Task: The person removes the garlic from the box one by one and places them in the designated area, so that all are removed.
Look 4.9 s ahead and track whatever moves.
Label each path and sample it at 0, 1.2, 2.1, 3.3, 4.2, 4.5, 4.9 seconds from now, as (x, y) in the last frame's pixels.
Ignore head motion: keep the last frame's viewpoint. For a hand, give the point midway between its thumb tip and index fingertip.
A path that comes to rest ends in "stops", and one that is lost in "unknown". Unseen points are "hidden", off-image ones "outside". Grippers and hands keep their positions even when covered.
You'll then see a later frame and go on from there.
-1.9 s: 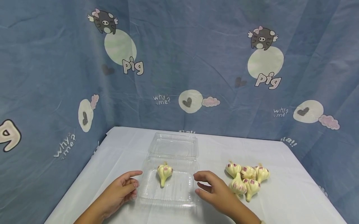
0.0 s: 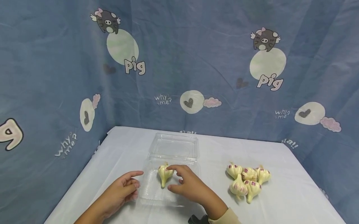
white garlic bulb with purple marks: (165, 173) (164, 174) (165, 175) (168, 171) (169, 170) (169, 171) (172, 170)
right hand: (161, 177) (155, 177) (160, 176) (161, 168) (162, 167) (162, 168) (165, 167)

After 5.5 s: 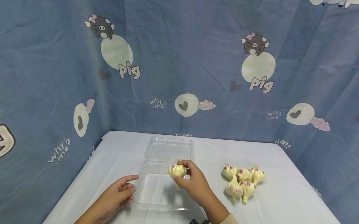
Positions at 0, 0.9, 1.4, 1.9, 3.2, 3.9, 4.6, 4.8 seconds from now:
white garlic bulb with purple marks: (178, 172) (191, 174) (198, 174) (209, 174) (224, 175) (234, 177) (242, 179) (245, 180)
right hand: (170, 170) (183, 171) (191, 171) (201, 171) (215, 171) (225, 171) (232, 173) (235, 174)

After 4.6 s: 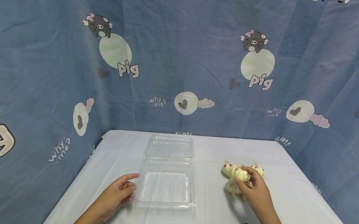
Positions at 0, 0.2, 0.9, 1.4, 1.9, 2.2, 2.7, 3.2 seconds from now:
white garlic bulb with purple marks: (242, 177) (244, 178) (253, 179) (257, 181) (262, 182) (265, 183) (266, 185) (264, 187)
right hand: (232, 171) (235, 172) (243, 173) (247, 176) (254, 176) (257, 177) (258, 179) (256, 181)

